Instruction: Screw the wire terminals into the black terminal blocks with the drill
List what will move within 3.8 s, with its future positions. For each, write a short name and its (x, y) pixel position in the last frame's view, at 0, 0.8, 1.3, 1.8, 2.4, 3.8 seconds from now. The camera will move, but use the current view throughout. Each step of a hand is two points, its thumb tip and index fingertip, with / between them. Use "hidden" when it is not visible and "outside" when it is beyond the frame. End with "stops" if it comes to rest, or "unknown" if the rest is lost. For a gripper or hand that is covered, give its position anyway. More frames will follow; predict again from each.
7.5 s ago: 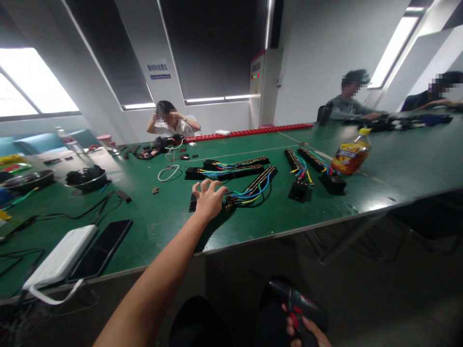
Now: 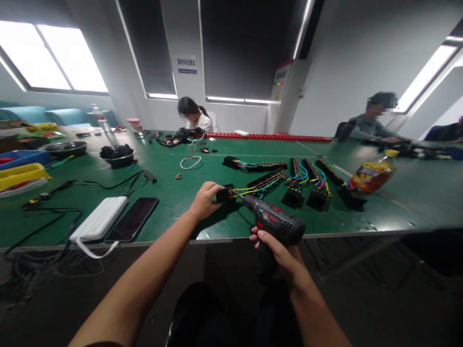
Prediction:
black and red cordless drill: (273, 226) (274, 197) (278, 195) (273, 198) (271, 198) (269, 195)
black terminal block with colored wires: (247, 189) (238, 195) stops
right hand: (258, 230)/(255, 228) (263, 215)/(262, 205) (265, 213)/(264, 206) (261, 214)/(261, 205) (259, 212)/(258, 203) (256, 210)/(259, 202)

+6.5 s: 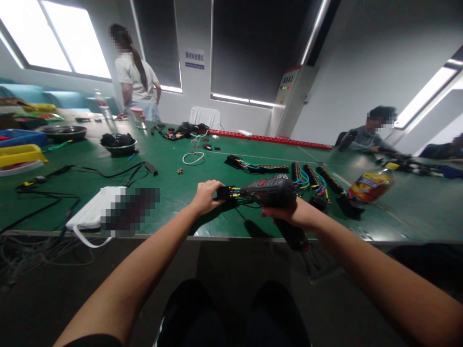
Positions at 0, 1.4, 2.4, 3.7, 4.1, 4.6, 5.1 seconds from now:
black and red cordless drill: (276, 196) (280, 198) (278, 199) (286, 206) (276, 207) stops
black terminal block with colored wires: (239, 193) (239, 193) (238, 193) (247, 190) stops
right hand: (262, 214)/(265, 207) (267, 217)/(267, 212) (264, 218)/(266, 214) (273, 220)/(275, 214) (263, 219)/(263, 206) (264, 219)/(266, 213) (263, 217)/(265, 211)

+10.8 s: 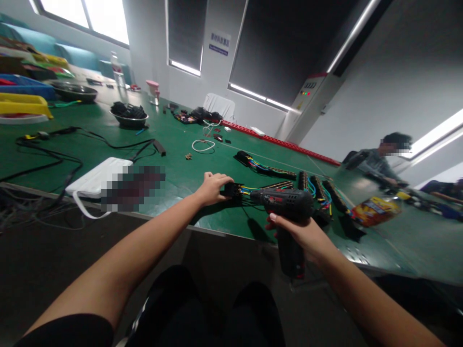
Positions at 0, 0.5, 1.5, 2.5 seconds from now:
black and red cordless drill: (288, 208) (286, 216) (292, 216) (292, 197)

